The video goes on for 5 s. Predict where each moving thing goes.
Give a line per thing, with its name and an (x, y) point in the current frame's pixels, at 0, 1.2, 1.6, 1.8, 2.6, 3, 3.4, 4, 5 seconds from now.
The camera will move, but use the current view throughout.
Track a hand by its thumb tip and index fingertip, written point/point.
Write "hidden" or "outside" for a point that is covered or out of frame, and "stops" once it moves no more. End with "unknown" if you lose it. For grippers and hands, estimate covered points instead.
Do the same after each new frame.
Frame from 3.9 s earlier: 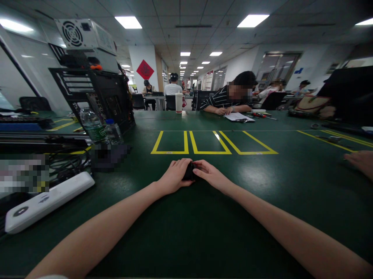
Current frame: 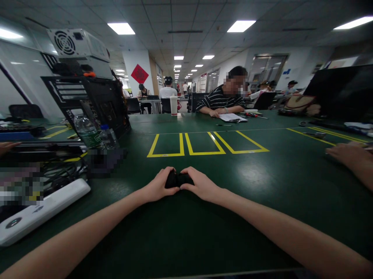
small black device: (174, 179) (95, 205) (181, 165) (186, 165) stops
left hand: (177, 190)/(177, 172) (107, 210)/(110, 188) (184, 174)/(185, 156) (190, 174)/(193, 157) (192, 177)/(192, 158) (192, 177)/(192, 158) (190, 178)/(192, 159) (187, 176)/(189, 159) (188, 176)/(190, 159)
right hand: (182, 189)/(180, 177) (98, 202)/(99, 195) (181, 161)/(181, 158) (191, 162)/(189, 159) (190, 171)/(188, 164) (189, 167)/(189, 162) (188, 171)/(187, 165) (188, 169)/(186, 163) (188, 166)/(187, 163)

